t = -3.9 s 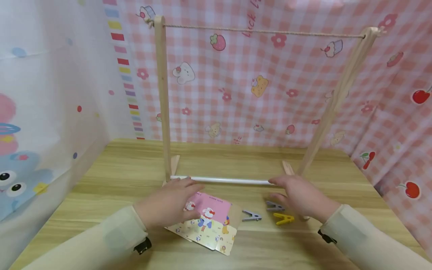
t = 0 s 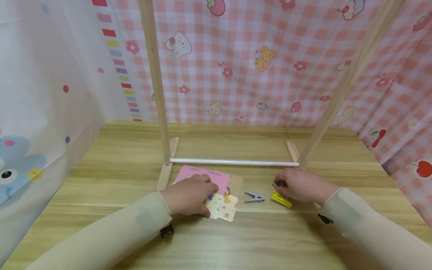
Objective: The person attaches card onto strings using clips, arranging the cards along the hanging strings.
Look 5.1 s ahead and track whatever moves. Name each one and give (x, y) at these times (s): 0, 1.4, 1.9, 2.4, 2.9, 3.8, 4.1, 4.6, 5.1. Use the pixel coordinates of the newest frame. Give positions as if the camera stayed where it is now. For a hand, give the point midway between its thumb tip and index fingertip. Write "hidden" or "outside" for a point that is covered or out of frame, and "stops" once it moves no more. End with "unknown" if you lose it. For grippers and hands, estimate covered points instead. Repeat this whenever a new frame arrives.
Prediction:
pink and yellow rabbit card: (211, 194) (211, 191) (216, 196) (214, 197) (211, 194) (210, 157) (208, 144) (207, 126) (210, 107)
pink and yellow rabbit card: (187, 173) (187, 170) (188, 203) (189, 205) (187, 202) stops
gray clothespin: (279, 187) (282, 185) (282, 184) (280, 183) (279, 176) (270, 135) (268, 122) (265, 103) (262, 79)
left hand: (214, 200) (207, 189) (205, 180) (208, 184) (204, 176) (202, 141) (202, 131) (201, 115) (202, 94)
right hand: (272, 186) (273, 185) (274, 185) (273, 183) (272, 176) (271, 135) (268, 122) (266, 105) (265, 80)

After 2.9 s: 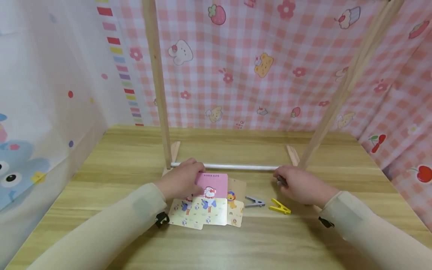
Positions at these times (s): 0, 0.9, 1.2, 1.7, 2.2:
pink and yellow rabbit card: (212, 199) (211, 161) (209, 148) (208, 131) (211, 112)
gray clothespin: (279, 180) (270, 139) (268, 127) (265, 109) (262, 85)
left hand: (205, 181) (203, 146) (203, 135) (202, 120) (203, 100)
right hand: (273, 180) (271, 139) (268, 127) (266, 110) (264, 86)

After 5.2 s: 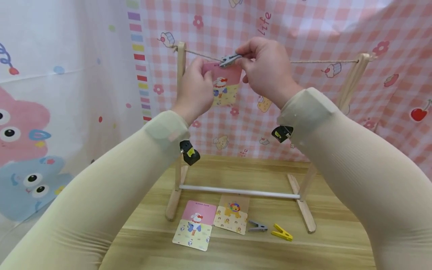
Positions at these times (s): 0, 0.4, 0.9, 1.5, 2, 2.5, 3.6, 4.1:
gray clothespin: (230, 60) (230, 62) (228, 66) (228, 67) (227, 68) (227, 64) (227, 50) (227, 50)
left hand: (212, 73) (212, 75) (214, 79) (213, 80) (214, 81) (213, 81) (205, 85) (213, 136)
right hand: (234, 62) (233, 62) (229, 64) (228, 63) (224, 63) (224, 58) (242, 77) (251, 138)

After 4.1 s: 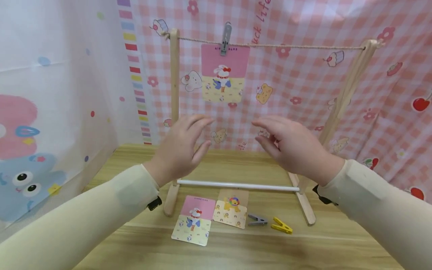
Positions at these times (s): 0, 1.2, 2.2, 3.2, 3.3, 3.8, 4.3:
left hand: (212, 130) (206, 204) (199, 210) (195, 209) stops
right hand: (251, 131) (266, 211) (259, 220) (263, 222) (262, 223) (262, 222) (265, 222)

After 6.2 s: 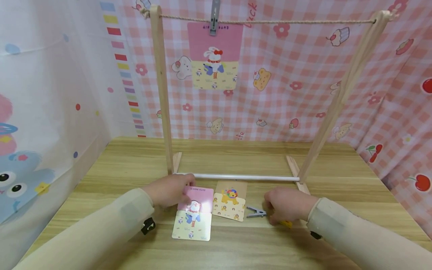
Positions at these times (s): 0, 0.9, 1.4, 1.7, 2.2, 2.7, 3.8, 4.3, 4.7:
pink and yellow rabbit card: (194, 213) (197, 212) (200, 211) (200, 212) (202, 212) (205, 211) (212, 205) stops
yellow clothespin: (286, 223) (270, 206) (269, 206) (269, 206) (269, 205) (267, 204) (264, 198) stops
left hand: (194, 193) (197, 191) (198, 191) (198, 193) (199, 194) (200, 193) (204, 188) stops
right hand: (267, 214) (263, 211) (262, 210) (262, 210) (261, 210) (259, 206) (255, 196) stops

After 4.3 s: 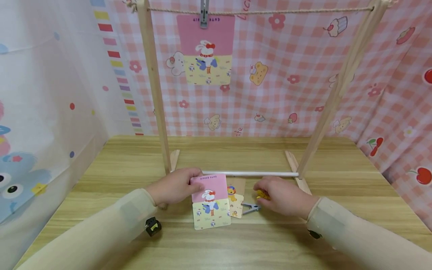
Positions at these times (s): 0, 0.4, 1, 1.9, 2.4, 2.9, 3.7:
pink and yellow rabbit card: (211, 201) (211, 201) (214, 206) (217, 201) (219, 185) (224, 162) (227, 121)
yellow clothespin: (262, 194) (261, 194) (259, 195) (256, 182) (254, 165) (256, 143) (263, 102)
left hand: (203, 184) (203, 184) (205, 188) (209, 185) (211, 176) (215, 158) (213, 119)
right hand: (253, 193) (252, 193) (251, 194) (249, 183) (252, 163) (258, 142) (268, 101)

